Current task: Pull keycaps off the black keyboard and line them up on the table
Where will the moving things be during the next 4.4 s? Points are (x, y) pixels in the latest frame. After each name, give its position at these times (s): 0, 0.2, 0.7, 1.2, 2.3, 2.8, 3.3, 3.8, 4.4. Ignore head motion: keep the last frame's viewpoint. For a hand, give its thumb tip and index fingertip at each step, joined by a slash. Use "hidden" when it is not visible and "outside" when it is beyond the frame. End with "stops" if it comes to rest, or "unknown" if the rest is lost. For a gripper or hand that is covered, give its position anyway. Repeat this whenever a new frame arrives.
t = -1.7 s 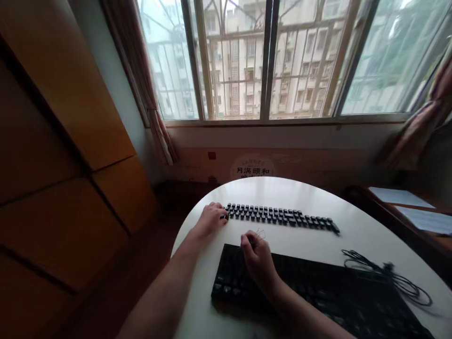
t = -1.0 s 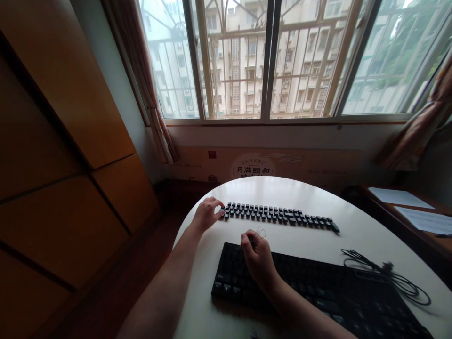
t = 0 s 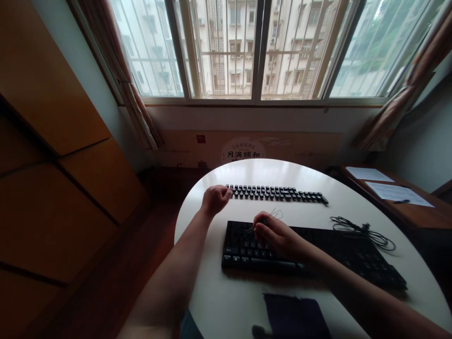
wire keycap puller: (264, 222) (261, 223) (259, 226) (259, 232) (282, 211) (279, 214) (275, 221) stops
black keycap: hidden hidden hidden hidden (273, 217) (227, 184) (231, 195) (231, 199) (228, 197)
left hand: (231, 189)/(225, 201) (253, 208)/(242, 215) (259, 220)/(247, 223) (260, 219)/(247, 223) (273, 224)/(272, 222) (230, 184)/(232, 183) (231, 199)/(234, 198) stops
right hand: (255, 225)/(255, 228) (255, 225)/(256, 232) (250, 233)/(252, 238) (252, 236)/(254, 239) (274, 215)/(275, 218) (274, 216)/(276, 220) (269, 223)/(271, 226) stops

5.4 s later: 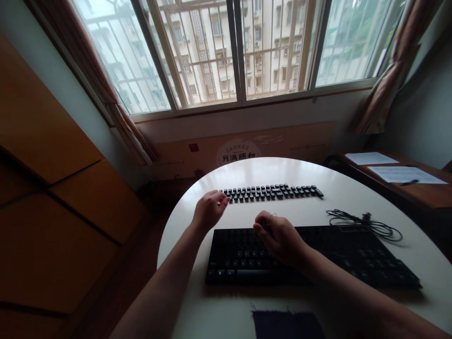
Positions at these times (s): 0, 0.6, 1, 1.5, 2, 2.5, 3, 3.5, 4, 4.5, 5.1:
wire keycap puller: (265, 224) (251, 232) (247, 240) (263, 225) (268, 212) (265, 219) stops
black keycap: hidden hidden hidden (252, 236) (261, 222) (253, 222) (247, 218) (218, 199) (223, 207) stops
left hand: (222, 198)/(221, 202) (251, 227)/(246, 231) (252, 226)/(245, 232) (252, 225)/(246, 232) (251, 220)/(255, 218) (255, 224)/(255, 222) (247, 221)/(246, 218) (220, 198)/(223, 196) (224, 209)/(228, 209) (222, 208)/(223, 206) (223, 206)/(224, 203)
right hand: (255, 230)/(258, 233) (244, 241)/(246, 245) (240, 249)/(242, 251) (252, 229)/(251, 235) (260, 215)/(262, 218) (257, 222)/(257, 222) stops

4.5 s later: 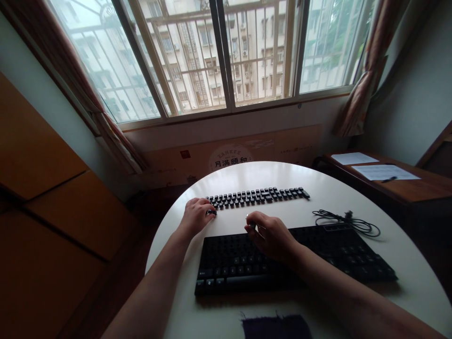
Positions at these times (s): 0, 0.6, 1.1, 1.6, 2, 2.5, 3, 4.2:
wire keycap puller: (254, 226) (254, 225) (257, 220) (243, 236) (240, 245) (242, 244) (255, 221) (255, 223)
black keycap: hidden hidden hidden hidden hidden hidden (247, 231) (238, 227)
left hand: (213, 214)/(214, 212) (214, 212)/(215, 209) (224, 210)/(225, 213) (240, 230)/(236, 234) (241, 229)/(233, 236) (241, 229)/(234, 237) (242, 226)/(242, 228) (238, 230)/(242, 225)
right hand: (247, 228)/(249, 227) (248, 227)/(249, 227) (247, 224)/(251, 230) (236, 244)/(239, 248) (234, 253)/(239, 257) (235, 252)/(239, 255) (246, 224)/(248, 228) (249, 222)/(249, 226)

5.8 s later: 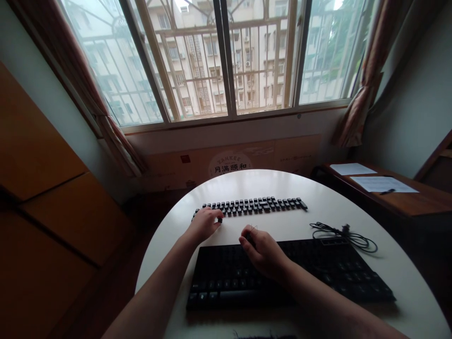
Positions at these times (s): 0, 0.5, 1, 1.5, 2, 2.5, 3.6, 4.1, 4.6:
wire keycap puller: (249, 237) (250, 241) (249, 241) (249, 241) (249, 241) (252, 238) (248, 232) (250, 231) (258, 246)
left hand: (218, 223)/(223, 220) (218, 225)/(222, 221) (216, 221)/(219, 217) (216, 221)/(218, 217) (217, 221)/(218, 217) (234, 227)/(230, 230) (241, 237)/(235, 240) (237, 237)/(234, 240) (236, 242)/(228, 248)
right hand: (241, 240)/(243, 243) (242, 243)/(244, 246) (241, 244)/(243, 248) (241, 245)/(243, 248) (241, 245)/(244, 249) (242, 239)/(244, 245) (245, 221)/(249, 228) (241, 236)/(243, 240) (251, 247)/(250, 247)

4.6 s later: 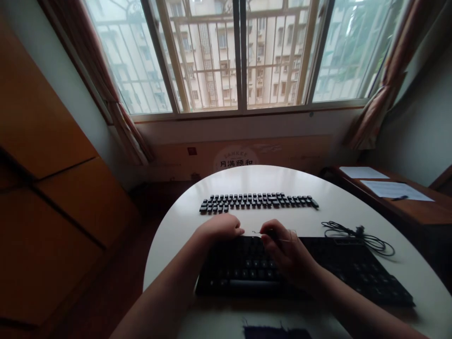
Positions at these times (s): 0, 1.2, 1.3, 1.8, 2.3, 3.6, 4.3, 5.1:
wire keycap puller: (271, 237) (269, 241) (269, 242) (267, 244) (267, 243) (262, 245) stops
left hand: (245, 233)/(236, 238) (243, 233)/(233, 240) (244, 233)/(233, 240) (244, 232)/(233, 240) (243, 233)/(233, 240) (249, 247)/(236, 244) stops
right hand: (264, 238)/(262, 237) (262, 249)/(259, 247) (261, 251)/(258, 251) (261, 252)/(258, 256) (260, 251)/(259, 256) (256, 251)/(255, 257) (255, 246)/(256, 255) (256, 248)/(257, 254)

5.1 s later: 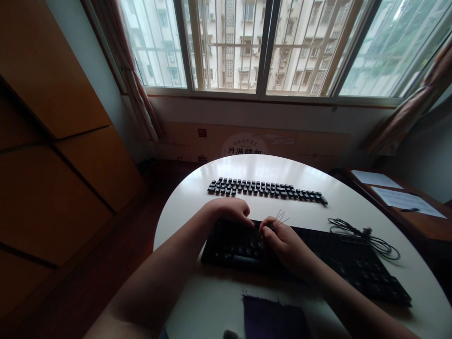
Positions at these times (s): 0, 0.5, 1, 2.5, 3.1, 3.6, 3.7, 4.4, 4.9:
wire keycap puller: (269, 227) (265, 236) (264, 236) (290, 223) (293, 216) (288, 220) (288, 219) (285, 218) (284, 218)
black keycap: hidden hidden hidden (266, 206) (236, 178) (233, 177) (232, 178) (247, 184) (238, 176)
left hand: (253, 229)/(240, 223) (254, 230)/(241, 224) (253, 229)/(241, 223) (269, 208)/(262, 215) (238, 171)/(237, 182) (233, 174)/(235, 180) (233, 175)/(233, 183) (248, 188)/(251, 186) (242, 179)/(243, 179)
right hand: (262, 229)/(261, 234) (258, 240)/(257, 242) (258, 241)/(256, 243) (280, 221)/(276, 223) (284, 216)/(281, 216) (281, 218)/(276, 218) stops

